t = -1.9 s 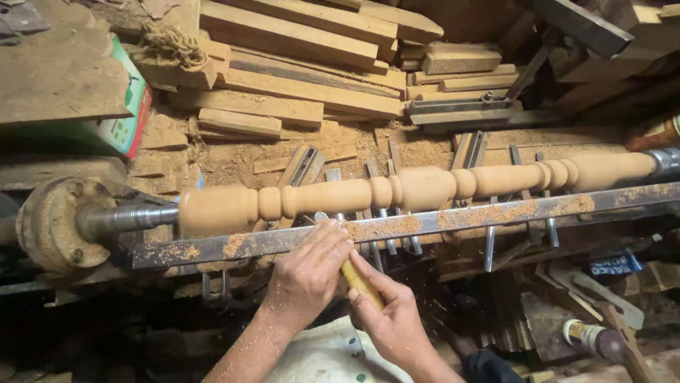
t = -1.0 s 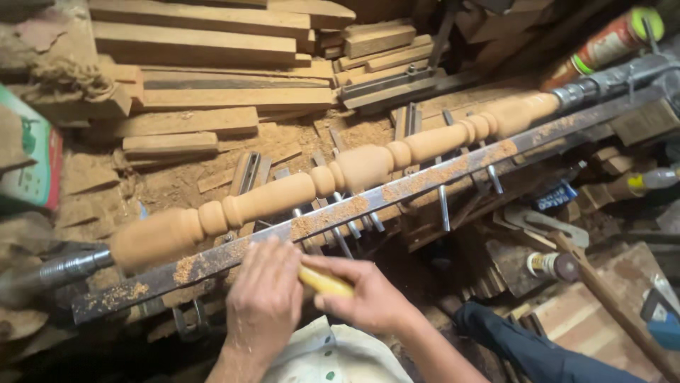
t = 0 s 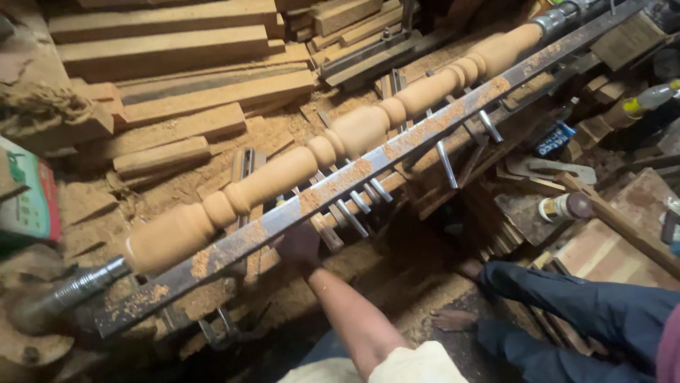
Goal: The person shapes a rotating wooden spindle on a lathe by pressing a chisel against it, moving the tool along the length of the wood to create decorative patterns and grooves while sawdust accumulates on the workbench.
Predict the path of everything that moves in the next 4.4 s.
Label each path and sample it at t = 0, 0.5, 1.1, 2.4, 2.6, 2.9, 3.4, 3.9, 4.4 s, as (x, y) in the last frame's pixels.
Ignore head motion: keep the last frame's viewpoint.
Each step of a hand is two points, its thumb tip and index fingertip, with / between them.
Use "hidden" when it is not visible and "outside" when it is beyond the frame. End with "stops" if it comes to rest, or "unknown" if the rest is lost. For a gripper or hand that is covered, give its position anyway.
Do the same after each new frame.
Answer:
yellow-handled narrow chisel: (284, 211) (273, 227) stops
wide flat chisel with wooden handle: (318, 219) (320, 234) (395, 226) (374, 216) (366, 223) (350, 230) (332, 241) (320, 249) (307, 253)
left hand: outside/(229, 372) (239, 380)/(245, 358) (348, 266)/(346, 237) (338, 221)/(346, 203) (335, 223)/(344, 207) (332, 225)/(339, 209) (325, 229)/(330, 216) (317, 235)/(321, 223) (311, 235)/(316, 225)
right hand: (267, 233)/(277, 226) (308, 240)/(312, 244) (438, 276)/(414, 238) (417, 286)/(395, 247) (408, 296)/(392, 254) (393, 305)/(384, 261) (383, 316)/(377, 268) (376, 324)/(371, 274) (367, 325)/(368, 278)

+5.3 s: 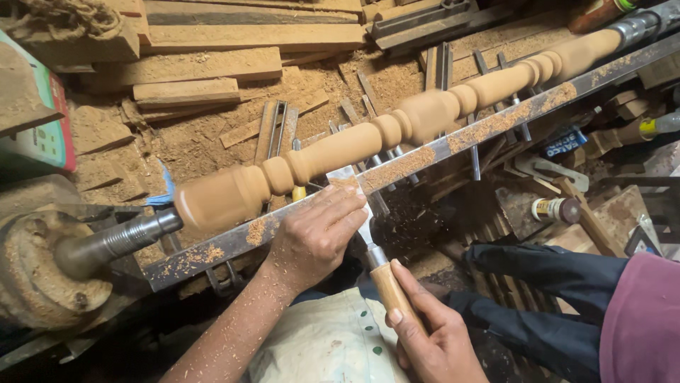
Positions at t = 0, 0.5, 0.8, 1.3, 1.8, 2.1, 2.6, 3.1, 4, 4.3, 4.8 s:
wide flat chisel with wooden handle: (376, 256) (370, 259) (367, 260) (364, 262) (360, 263) (361, 263) (369, 260) (378, 256) (363, 262) (360, 264) (357, 265)
left hand: (351, 223)/(361, 212) (345, 225)/(355, 214) (343, 225)/(352, 216) (340, 226)/(351, 216) (335, 226)/(347, 217) (337, 227)/(349, 216) (345, 222)/(358, 211) (354, 221)/(367, 210) (340, 229)/(350, 218) stops
right hand: (388, 315)/(390, 266) (382, 320)/(386, 269) (378, 321)/(382, 269) (376, 322)/(380, 270) (371, 324)/(376, 273) (370, 322)/(377, 273) (377, 316)/(385, 269) (389, 315)/(394, 269) (382, 330)/(381, 275) (379, 334)/(377, 277) (376, 334)/(376, 278)

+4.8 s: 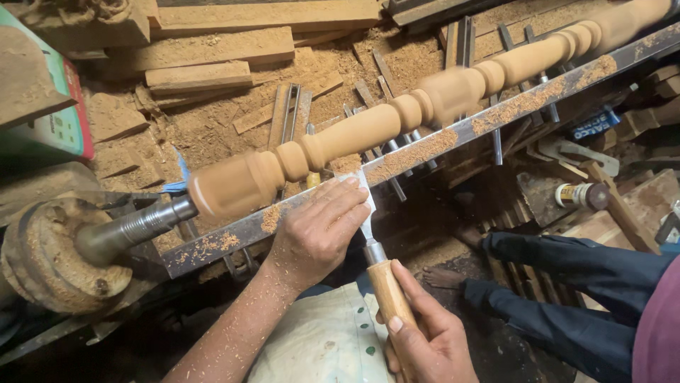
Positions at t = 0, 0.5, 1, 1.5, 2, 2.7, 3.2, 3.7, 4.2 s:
wide flat chisel with wooden handle: (374, 253) (374, 253) (384, 249) (396, 244) (403, 241) (422, 232) (440, 223) (469, 195) (490, 255)
left hand: (353, 217)/(362, 206) (352, 218)/(363, 205) (364, 212)/(374, 201) (374, 208)/(386, 196) (382, 206)/(395, 192) (400, 198)/(412, 184) (411, 194)/(422, 179) (431, 189)/(438, 169) (515, 243)/(529, 226)
right hand: (393, 322)/(393, 266) (391, 321)/(392, 266) (403, 316)/(402, 263) (417, 311)/(413, 258) (425, 305)/(420, 255) (449, 296)/(437, 246) (479, 282)/(456, 234) (526, 231)/(485, 197) (552, 294)/(536, 255)

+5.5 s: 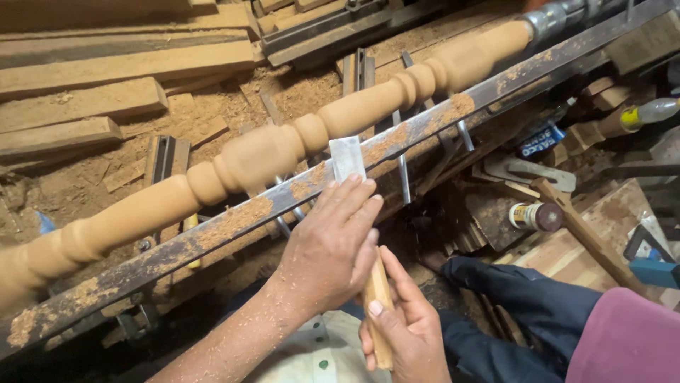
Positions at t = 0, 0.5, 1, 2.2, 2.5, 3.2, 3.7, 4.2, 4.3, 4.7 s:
wide flat chisel with wooden handle: (368, 247) (382, 233) (364, 243) (389, 231) (399, 227) (411, 221) (421, 216) (424, 214) (425, 213) (431, 209)
left hand: (370, 235)/(371, 197) (366, 214)/(377, 188) (359, 223)/(372, 191) (367, 207)/(380, 181) (376, 201)/(387, 177) (392, 196)/(402, 169) (400, 190)/(412, 163) (405, 188)/(415, 161) (406, 187)/(416, 160) (410, 183)/(421, 156)
right hand: (374, 305)/(383, 249) (407, 301)/(401, 244) (370, 313)/(380, 252) (420, 300)/(411, 248) (435, 292)/(419, 244) (448, 286)/(430, 239) (461, 279)/(439, 233) (467, 277)/(445, 232) (468, 276)/(445, 231) (472, 271)/(450, 227)

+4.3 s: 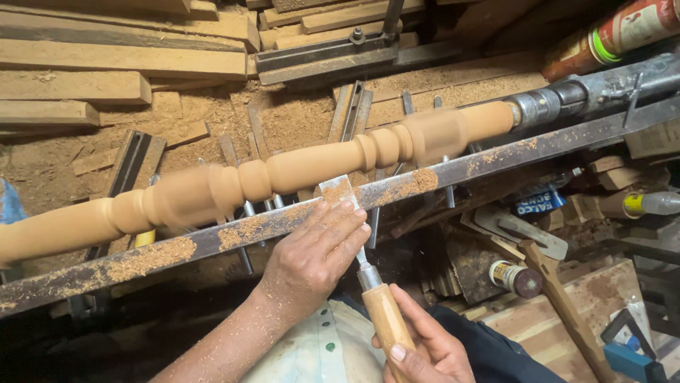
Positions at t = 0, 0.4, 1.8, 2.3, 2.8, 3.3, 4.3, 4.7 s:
wide flat chisel with wooden handle: (369, 278) (376, 275) (387, 290) (373, 252) (358, 210) (376, 265) (350, 274) (356, 277)
left hand: (348, 252)/(364, 227) (354, 247)/(370, 223) (349, 301)/(367, 278) (280, 225)/(285, 211) (268, 199)/(258, 195) (301, 363)/(277, 354) (328, 259)/(342, 236) (333, 256)/(348, 230)
right hand: (398, 351)/(394, 293) (404, 348)/(400, 290) (414, 340)/(404, 305) unknown

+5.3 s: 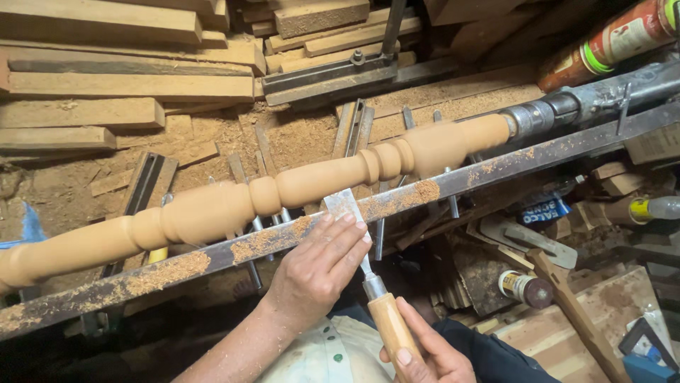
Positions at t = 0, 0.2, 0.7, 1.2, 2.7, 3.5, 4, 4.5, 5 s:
wide flat chisel with wooden handle: (374, 287) (378, 287) (383, 284) (386, 283) (387, 283) (372, 290) (361, 296) (350, 299) (337, 304)
left hand: (351, 260)/(364, 238) (355, 260)/(367, 236) (359, 260)/(373, 233) (361, 256)/(375, 231) (361, 260)/(375, 233) (344, 267)/(358, 240) (333, 271)/(347, 246) (320, 277)/(337, 249) (309, 276)/(323, 254)
right hand: (401, 350)/(401, 305) (406, 349)/(404, 305) (411, 347)/(409, 300) (414, 346)/(412, 300) (416, 347)/(415, 302) (403, 355)/(403, 308) (389, 361)/(391, 315) (375, 369)/(380, 317) (357, 376)/(368, 320)

